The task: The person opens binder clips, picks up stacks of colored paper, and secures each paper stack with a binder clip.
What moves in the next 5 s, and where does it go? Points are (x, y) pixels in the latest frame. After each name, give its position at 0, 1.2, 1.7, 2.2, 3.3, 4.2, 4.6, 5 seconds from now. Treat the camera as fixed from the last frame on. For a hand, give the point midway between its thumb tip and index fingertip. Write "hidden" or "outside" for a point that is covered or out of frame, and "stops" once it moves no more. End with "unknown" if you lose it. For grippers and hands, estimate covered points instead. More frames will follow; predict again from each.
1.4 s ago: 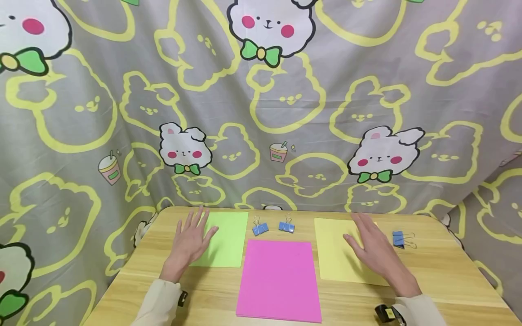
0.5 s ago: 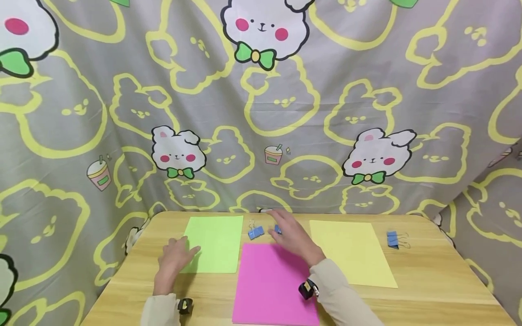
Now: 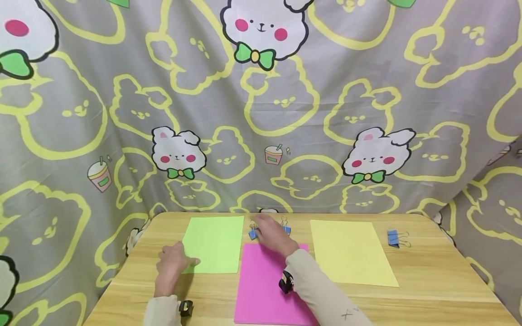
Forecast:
green paper stack: (212, 244) (212, 244) (212, 244) (216, 245) (217, 244) (214, 239) (213, 228) (213, 213)
blue binder clip: (254, 234) (252, 236) (262, 227) (289, 226) (331, 225) (336, 227) stops
left hand: (190, 259) (190, 255) (192, 257) (192, 255) (190, 250) (188, 238) (190, 233) (194, 223)
right hand: (253, 225) (253, 231) (263, 224) (292, 226) (334, 225) (339, 228) (338, 225) (338, 223)

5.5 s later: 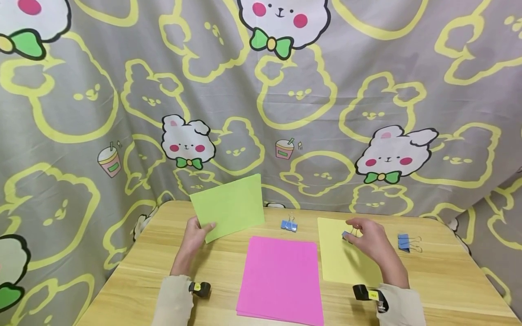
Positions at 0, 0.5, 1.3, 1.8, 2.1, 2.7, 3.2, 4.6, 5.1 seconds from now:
green paper stack: (231, 207) (231, 210) (230, 208) (233, 208) (237, 208) (251, 217) (256, 220) (261, 224) (265, 225)
blue binder clip: (347, 235) (346, 238) (347, 242) (348, 243) (350, 238) (351, 234) (350, 233) (342, 227) (341, 227)
left hand: (213, 221) (215, 219) (215, 219) (215, 217) (219, 215) (231, 222) (237, 225) (243, 228) (245, 229)
right hand: (347, 231) (346, 233) (351, 241) (352, 240) (355, 239) (360, 235) (358, 233) (355, 227) (354, 227)

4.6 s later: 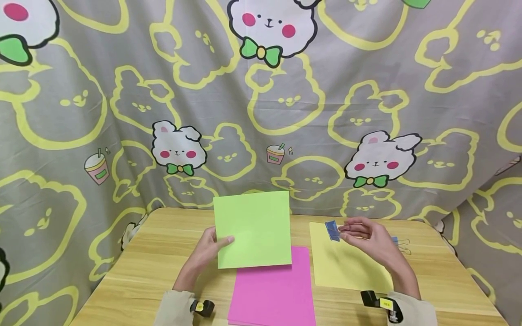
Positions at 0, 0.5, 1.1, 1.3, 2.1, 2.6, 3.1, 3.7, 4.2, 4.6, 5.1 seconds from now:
green paper stack: (253, 229) (256, 230) (259, 231) (259, 231) (264, 233) (266, 235) (267, 236) (269, 237) stops
blue binder clip: (333, 230) (332, 230) (329, 227) (327, 227) (318, 228) (315, 230) (315, 230) (312, 231) (308, 232) stops
left hand: (234, 233) (237, 235) (240, 236) (241, 235) (243, 236) (246, 238) (247, 239) (249, 239) (252, 241) stops
right hand: (345, 230) (344, 230) (342, 225) (340, 226) (331, 230) (329, 231) (328, 232) (325, 233) stops

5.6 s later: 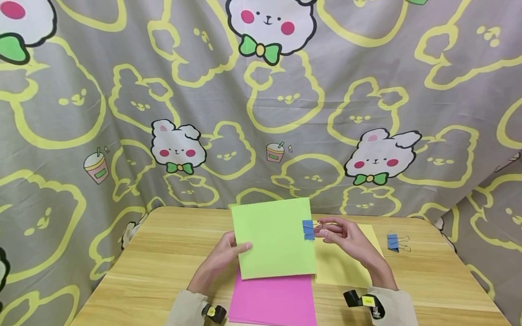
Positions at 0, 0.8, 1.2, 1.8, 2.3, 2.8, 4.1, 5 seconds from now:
green paper stack: (274, 238) (292, 277) (288, 284) (274, 278) (242, 261) (210, 250) (195, 250) (197, 251)
blue binder clip: (308, 230) (308, 246) (299, 253) (285, 244) (250, 222) (216, 215) (203, 221) (204, 222)
blue binder clip: hidden (280, 228) (280, 228) (280, 228) (280, 228) (280, 228) (278, 230) (291, 225)
left hand: (254, 241) (261, 262) (268, 268) (257, 256) (223, 235) (188, 232) (170, 237) (175, 237)
right hand: (321, 227) (315, 233) (302, 241) (300, 237) (309, 229) (294, 225) (281, 220) (294, 221)

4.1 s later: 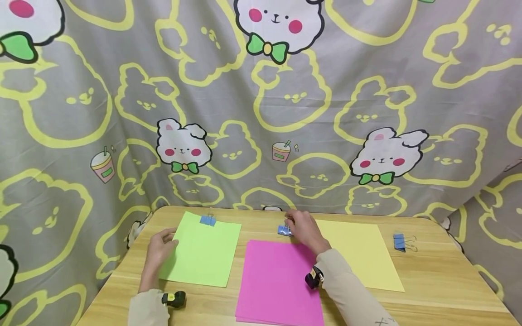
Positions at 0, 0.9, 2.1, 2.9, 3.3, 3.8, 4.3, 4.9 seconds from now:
pink paper stack: (281, 281) (281, 281) (281, 281) (281, 281) (292, 283) (297, 280) (299, 284) (288, 249)
blue binder clip: (285, 230) (299, 225) (336, 232) (346, 235) (353, 236) (358, 236) stops
left hand: (175, 237) (180, 236) (253, 239) (280, 257) (279, 261) (278, 260) (274, 260) (258, 243)
right hand: (286, 219) (300, 221) (342, 227) (350, 230) (356, 231) (361, 231) stops

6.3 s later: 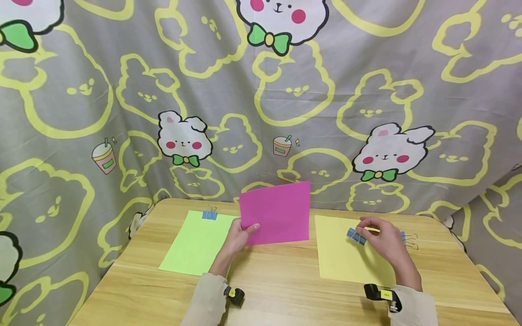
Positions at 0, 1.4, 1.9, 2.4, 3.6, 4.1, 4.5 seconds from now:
blue binder clip: (356, 236) (355, 248) (356, 247) (353, 241) (349, 230) (349, 226) (344, 225)
right hand: (360, 231) (359, 239) (354, 240) (358, 232) (355, 230) (354, 225) (353, 225)

